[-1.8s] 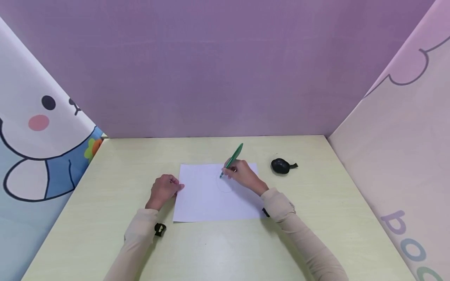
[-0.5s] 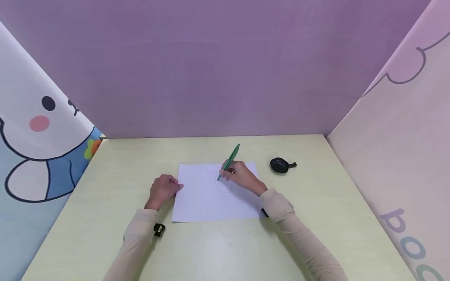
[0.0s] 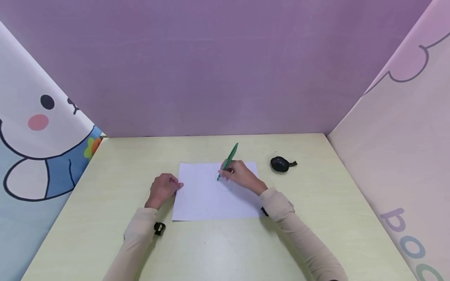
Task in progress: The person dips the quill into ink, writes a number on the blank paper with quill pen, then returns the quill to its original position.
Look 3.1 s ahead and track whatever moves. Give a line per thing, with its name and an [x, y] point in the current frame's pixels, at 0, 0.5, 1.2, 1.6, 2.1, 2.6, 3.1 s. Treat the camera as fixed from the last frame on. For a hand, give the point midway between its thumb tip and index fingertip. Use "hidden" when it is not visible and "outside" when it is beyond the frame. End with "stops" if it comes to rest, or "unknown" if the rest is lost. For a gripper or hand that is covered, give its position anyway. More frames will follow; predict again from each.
green quill pen: [229, 161] [228, 162] [226, 162] [225, 162] [230, 158] [234, 161] [240, 162]
right hand: [218, 173] [218, 175] [217, 175] [217, 176] [220, 171] [223, 168] [229, 166]

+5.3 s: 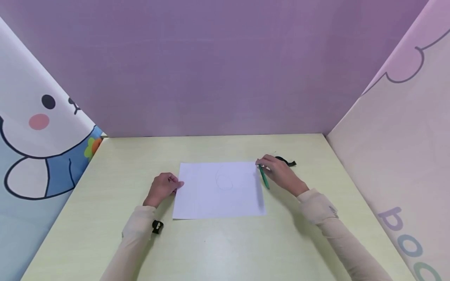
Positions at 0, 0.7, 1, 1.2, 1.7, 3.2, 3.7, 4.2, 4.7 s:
green quill pen: [264, 176] [272, 177] [276, 178] [277, 178] [280, 179] [296, 182] [298, 184] [300, 186] [301, 187]
right hand: [258, 167] [266, 168] [269, 167] [270, 167] [275, 169] [291, 170] [293, 172] stops

